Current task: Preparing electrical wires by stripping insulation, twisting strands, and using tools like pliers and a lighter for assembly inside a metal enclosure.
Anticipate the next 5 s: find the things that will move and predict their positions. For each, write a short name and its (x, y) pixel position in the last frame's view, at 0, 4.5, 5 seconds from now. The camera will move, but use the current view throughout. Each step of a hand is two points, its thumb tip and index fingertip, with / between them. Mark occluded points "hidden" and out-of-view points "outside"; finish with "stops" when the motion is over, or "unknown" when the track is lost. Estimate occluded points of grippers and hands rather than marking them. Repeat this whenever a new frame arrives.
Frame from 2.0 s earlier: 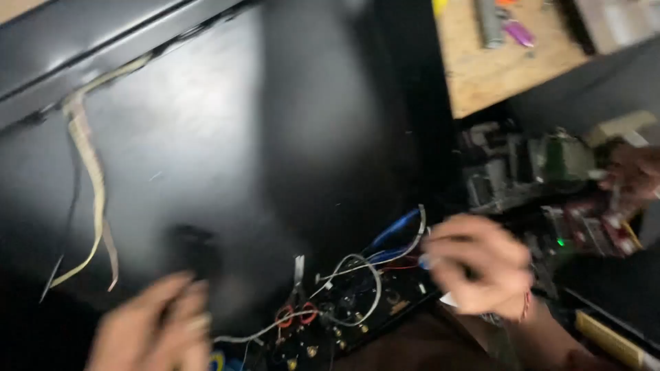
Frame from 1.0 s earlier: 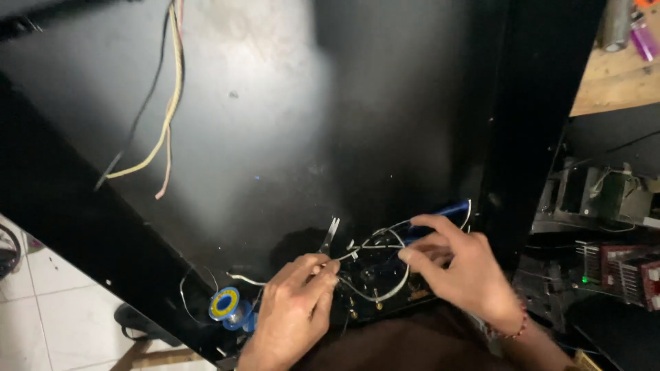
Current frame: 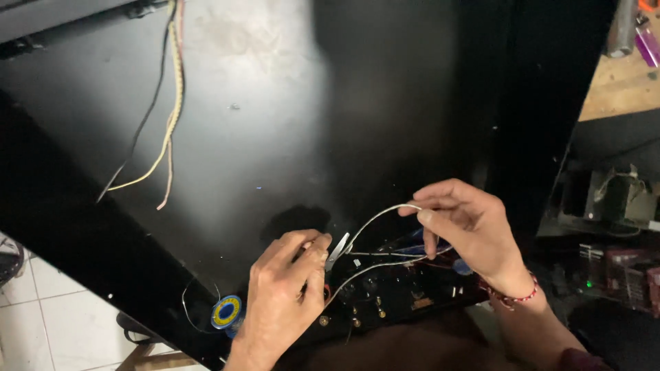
beige power strip with white charger: hidden (594, 207) (557, 202)
right hand: (422, 213)/(414, 203) (566, 223)/(580, 231) (542, 227)/(558, 235)

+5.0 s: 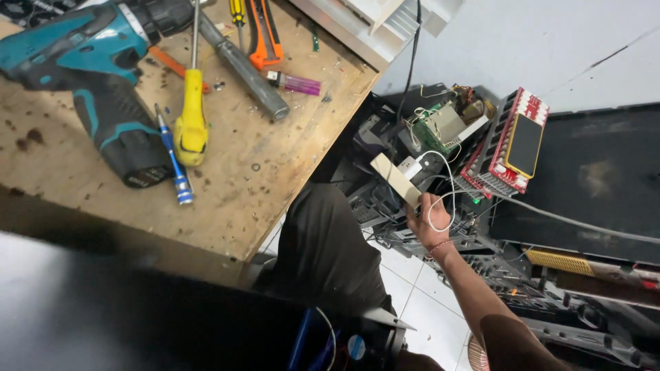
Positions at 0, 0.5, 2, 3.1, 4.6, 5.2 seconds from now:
right hand: (407, 207)/(420, 203) (390, 220)/(378, 227) outside outside outside outside

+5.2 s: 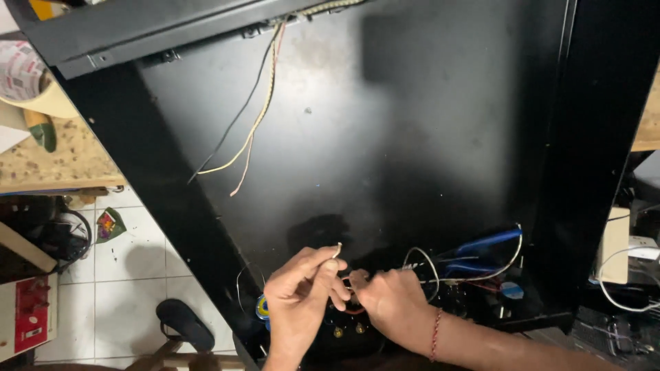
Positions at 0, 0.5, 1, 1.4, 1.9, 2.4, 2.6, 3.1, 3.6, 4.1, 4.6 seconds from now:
white wire: (349, 286) (362, 267) (441, 259) (499, 254) (566, 247) (559, 250) (561, 246) (565, 252) (576, 248) (596, 249) (574, 248)
purple lighter: outside outside outside outside (640, 211) (611, 198) (603, 190) (614, 192) (647, 198) outside (605, 192)
left hand: (334, 264)/(341, 253) (352, 258)/(359, 250) unknown
right hand: (372, 294)/(367, 284) (355, 296)/(360, 290) outside outside outside/(613, 198) (645, 192)/(595, 200) (628, 193)/(595, 196) (648, 191)/(598, 197) (657, 184)/(630, 201) outside (607, 189)/(624, 210)

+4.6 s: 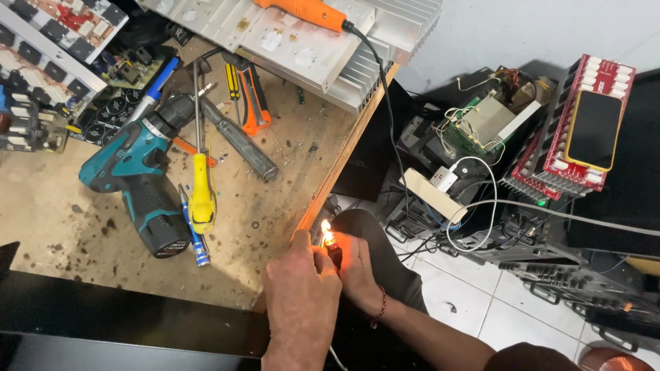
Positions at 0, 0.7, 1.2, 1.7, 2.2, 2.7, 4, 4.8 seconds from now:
white wire: (334, 355) (334, 354) (334, 356) (334, 355) (333, 355) (326, 248) (328, 247) outside
purple lighter: (333, 251) (333, 251) (333, 252) (333, 252) (335, 252) (336, 255) (362, 197) (202, 246)
left hand: (317, 254)/(311, 248) (320, 252)/(314, 251) (319, 252)/(314, 254) (321, 254)/(314, 244) (314, 259)/(312, 253) (315, 258)/(312, 260) (315, 263)/(324, 250) outside
right hand: (331, 249)/(350, 255) (335, 242)/(347, 254) (333, 246)/(348, 257) (319, 247)/(346, 260) (329, 250)/(350, 257) (332, 247)/(352, 260) (358, 202)/(343, 196) (256, 237)/(243, 222)

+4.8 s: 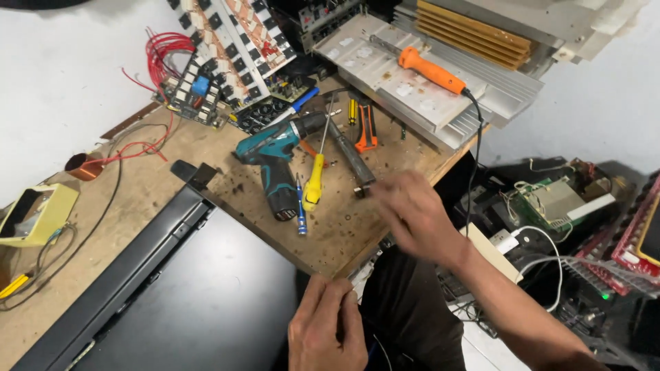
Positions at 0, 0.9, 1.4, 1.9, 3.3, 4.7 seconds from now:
white wire: (379, 348) (230, 341) outside hidden hidden outside
left hand: (346, 289)/(354, 293) (220, 341)/(235, 361) (248, 363)/outside unknown
right hand: (377, 209)/(371, 196) (482, 271)/(472, 251) outside/(297, 356) (377, 203)/(412, 212) (384, 191)/(404, 217) outside

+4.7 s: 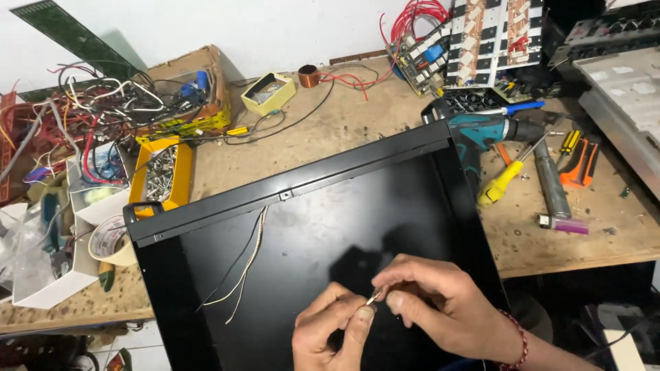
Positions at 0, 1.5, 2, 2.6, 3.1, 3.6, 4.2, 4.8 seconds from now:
white wire: (371, 300) (377, 310) (384, 328) (372, 319) (382, 316) stops
left hand: (369, 306)/(379, 307) (371, 302)/(373, 318) (371, 321)/(368, 341) (373, 321)/(376, 339) (379, 313)/(383, 324) (382, 311)/(386, 317) (381, 309)/(382, 311) (383, 308)/(386, 312)
right hand: (391, 294)/(375, 288) (388, 312)/(388, 314) (408, 319)/(413, 313) (565, 245)/(559, 229) (391, 313)/(391, 310) (393, 313)/(412, 338) (393, 309)/(390, 308) (397, 318)/(392, 319)

